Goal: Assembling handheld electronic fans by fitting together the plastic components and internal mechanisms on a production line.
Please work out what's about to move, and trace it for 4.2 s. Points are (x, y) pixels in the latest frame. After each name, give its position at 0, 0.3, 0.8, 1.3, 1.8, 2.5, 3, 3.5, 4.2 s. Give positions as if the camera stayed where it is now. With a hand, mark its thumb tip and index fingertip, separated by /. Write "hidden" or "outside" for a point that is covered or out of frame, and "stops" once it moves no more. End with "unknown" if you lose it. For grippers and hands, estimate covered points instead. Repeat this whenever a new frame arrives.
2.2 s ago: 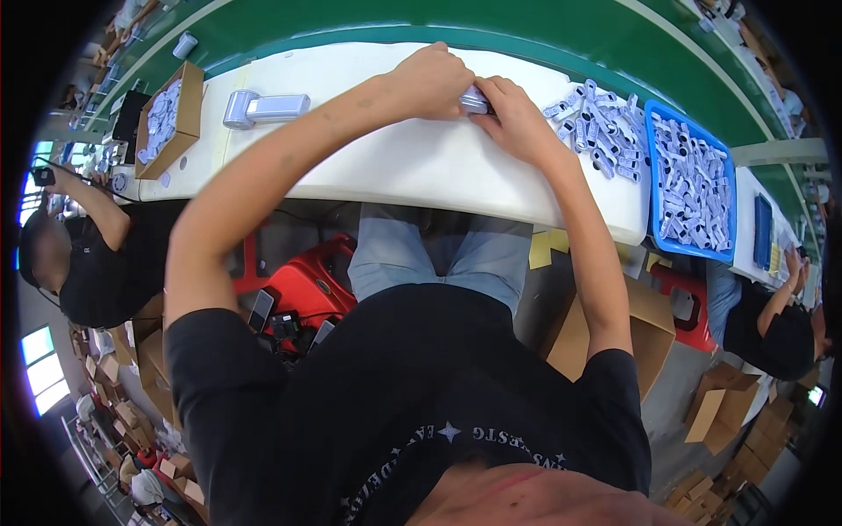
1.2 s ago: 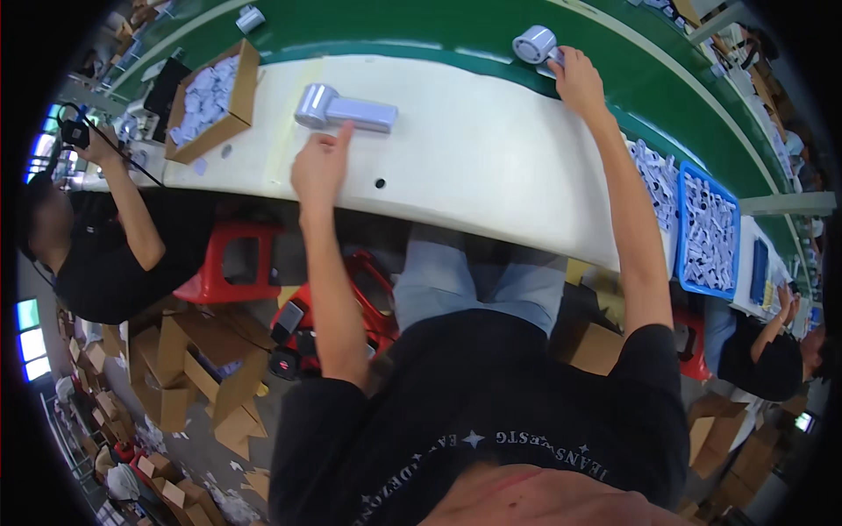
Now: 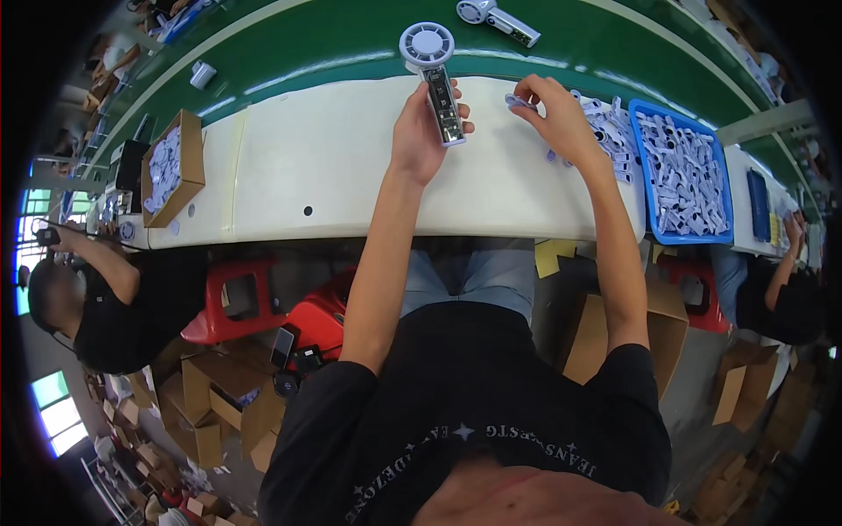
lavender handheld fan: (437, 82) (436, 97) (449, 89) (475, 106) (492, 107) (492, 113) (490, 110) (468, 120) (436, 117)
small lavender handle cover: (521, 101) (514, 113) (508, 141) (487, 117) (501, 118) (496, 125) (499, 132) (478, 142) (447, 133)
left hand: (416, 85)/(449, 85) (421, 99)/(446, 101) (436, 99)/(441, 105) (456, 119)/(458, 111) (477, 125)/(467, 108) (471, 129)/(463, 113) (475, 121)/(476, 114) (490, 132)/(465, 135) (441, 127)/(452, 122)
right hand: (518, 111)/(519, 102) (516, 116)/(510, 107) (500, 168)/(499, 153) (490, 142)/(487, 113) (501, 132)/(511, 107) (493, 140)/(498, 120) (497, 144)/(504, 127) (482, 155)/(485, 145) (456, 150)/(460, 121)

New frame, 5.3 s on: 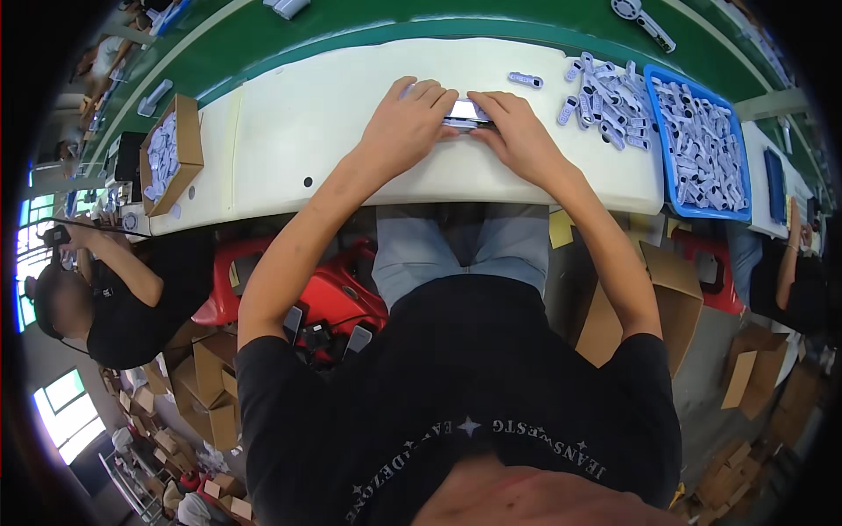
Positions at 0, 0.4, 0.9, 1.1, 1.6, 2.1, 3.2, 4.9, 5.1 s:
lavender handheld fan: (454, 110) (457, 110) (457, 109) (458, 109) (456, 109) (465, 107) (447, 112) (445, 54) (432, 51)
left hand: (452, 124)/(455, 94) (454, 123)/(448, 104) (462, 124)/(447, 99) (460, 126)/(450, 97) (470, 122)/(456, 97) (480, 126)/(465, 97) (446, 125)/(442, 92) (420, 44)/(395, 44) (456, 60)/(444, 65)
right hand: (478, 132)/(474, 96) (479, 128)/(473, 99) (473, 123)/(468, 95) (481, 126)/(471, 96) (481, 125)/(472, 92) (487, 131)/(480, 89) (476, 136)/(475, 99) (473, 85)/(476, 70) (454, 94)/(453, 76)

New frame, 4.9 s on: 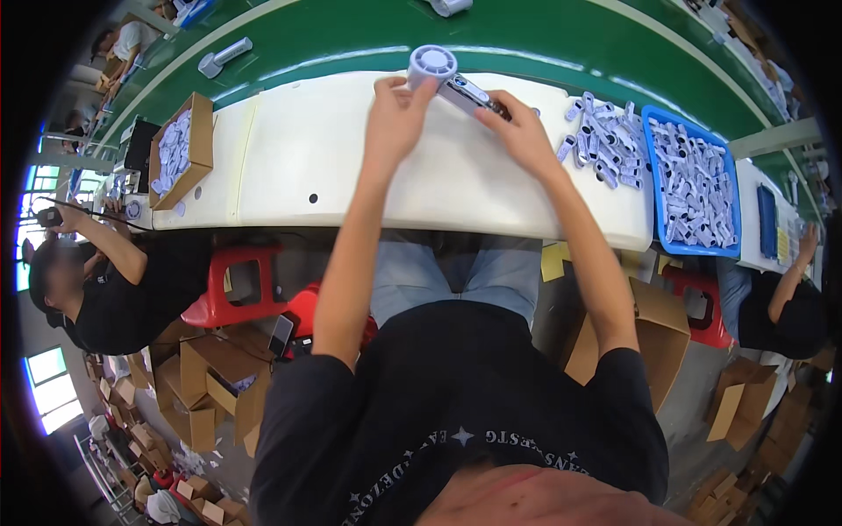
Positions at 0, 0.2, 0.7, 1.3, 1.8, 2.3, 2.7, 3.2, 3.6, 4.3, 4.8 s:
lavender handheld fan: (454, 84) (436, 81) (470, 115) (446, 146) (441, 144) (440, 140) (446, 142) (445, 141) (449, 138) (468, 6) (534, 6)
lavender handheld fan: (450, 5) (450, 5) (450, 5) (450, 5) (450, 5) (450, 5) (450, 5) (450, 5) (450, 5) (450, 5) (573, 8)
left hand: (432, 73)/(408, 70) (464, 92)/(452, 95) (471, 143)/(454, 106) (450, 168)/(437, 138) (450, 170)/(438, 140) (450, 170)/(436, 140) (451, 172)/(438, 139) (453, 172)/(438, 143) (454, 166)/(438, 140) (465, 26)/(435, 22) (555, 15)/outside
right hand: (478, 117)/(482, 102) (459, 124)/(460, 106) (499, 125)/(508, 82) (472, 150)/(457, 125) (466, 158)/(451, 131) (463, 159)/(450, 131) (468, 162)/(450, 128) (467, 163)/(451, 131) (466, 158)/(451, 121) (572, 163)/(580, 152) (560, 162)/(575, 149)

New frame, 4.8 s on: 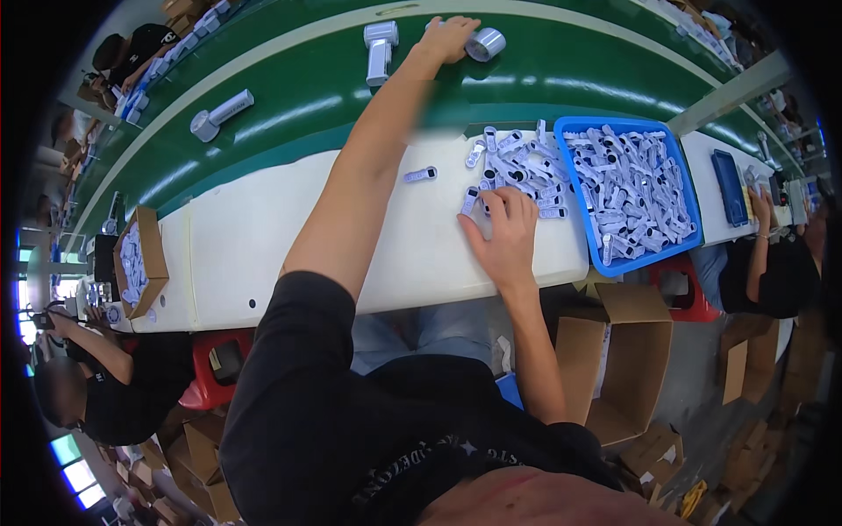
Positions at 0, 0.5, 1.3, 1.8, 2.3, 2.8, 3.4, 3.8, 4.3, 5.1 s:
lavender handheld fan: (476, 43) (408, 76) (283, 236) (282, 247) (277, 253) (272, 260) (258, 275) (253, 279) (304, 269) (333, 254)
small lavender handle cover: (420, 175) (420, 175) (366, 188) (321, 227) (324, 229) (329, 230) (329, 249) (333, 249) hidden hidden
left hand: (472, 48)/(487, 24) (400, 69)/(411, 53) (294, 216)/(328, 197) (299, 218)/(319, 203) (302, 218)/(321, 202) (307, 218)/(320, 197) (335, 221)/(323, 207) (320, 232)/(321, 197) (366, 239)/(354, 194) (379, 219)/(370, 201)
right hand: (482, 217)/(494, 201) (481, 213)/(494, 196) (375, 198)/(377, 178) (324, 234)/(335, 211) (328, 236)/(341, 224) (334, 238)/(352, 230) (337, 250)/(342, 237) (341, 266)/(341, 230) (391, 231)/(374, 203) (398, 223)/(385, 195)

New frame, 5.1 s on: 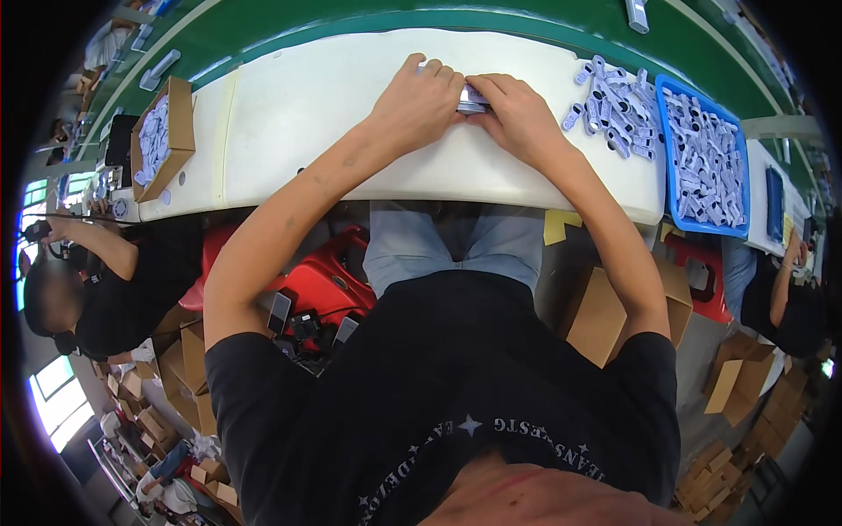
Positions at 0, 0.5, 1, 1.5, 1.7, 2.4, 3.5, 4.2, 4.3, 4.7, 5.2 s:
lavender handheld fan: (464, 99) (478, 83) outside (699, 62) stops
lavender handheld fan: hidden hidden outside outside (413, 17) (415, 86) (440, 93) (434, 96) (429, 95) (430, 86) (454, 112)
small lavender handle cover: hidden hidden hidden (606, 70) (584, 48) (485, 99) (467, 106) (458, 122) (454, 121) (457, 106) hidden
left hand: (456, 107)/(449, 86) (459, 97)/(460, 65) outside outside outside (403, 75)/(417, 65) (440, 81)/(431, 61) (462, 89)/(421, 68) (457, 90)/(420, 70) (437, 86)/(406, 58) (456, 130)/(453, 95)
right hand: (477, 114)/(470, 81) (485, 96)/(486, 70) (606, 12)/(630, 18) (604, 75)/(610, 63) (589, 62)/(588, 48) (483, 113)/(483, 87) (469, 114)/(475, 100) (457, 123)/(466, 115) (455, 123)/(464, 115) (458, 122)/(468, 97) (473, 128)/(469, 100)

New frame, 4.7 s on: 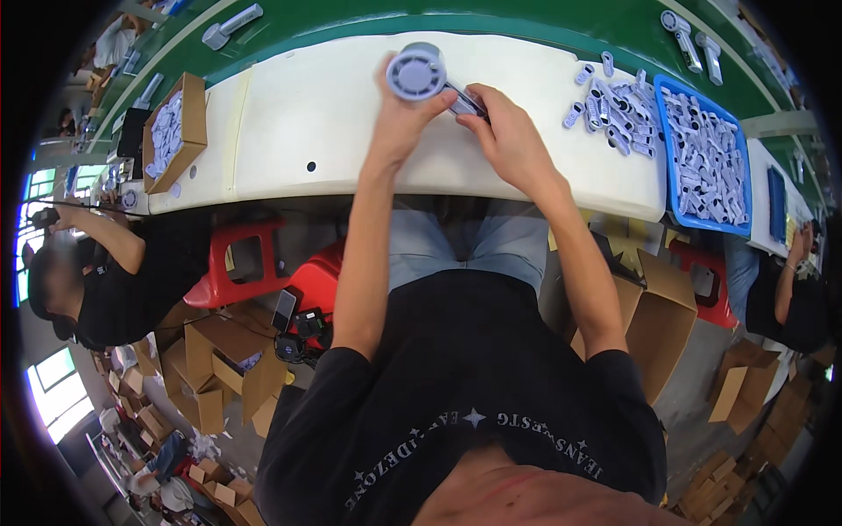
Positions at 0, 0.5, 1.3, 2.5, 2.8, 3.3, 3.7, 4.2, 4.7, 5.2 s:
lavender handheld fan: (437, 85) (458, 111) (457, 113) (646, 15) (682, 40) stops
lavender handheld fan: (232, 26) (232, 26) (232, 26) (232, 26) outside (380, 11) (446, 123) (495, 115) (487, 118) (469, 119)
small lavender handle cover: (608, 63) (608, 63) (608, 63) (608, 63) (613, 64) (529, 59) (527, 104) (517, 118) (512, 110) (491, 130)
left hand: (443, 84)/(414, 59) (462, 129)/(459, 95) (453, 115)/(448, 98) (373, 19)/(363, 1) (273, 6)/outside (382, 36)/(404, 30) (452, 118)/(470, 112) (478, 95)/(461, 73) (482, 98)/(464, 68) (495, 104)/(467, 81)
right hand: (463, 119)/(472, 96) (477, 126)/(474, 99) (475, 122)/(473, 102) (639, 31)/(652, 29) (611, 72)/(617, 57) (540, 77)/(524, 60) (521, 113)/(521, 92) (513, 125)/(515, 110) (510, 115)/(515, 107) (489, 131)/(500, 128)

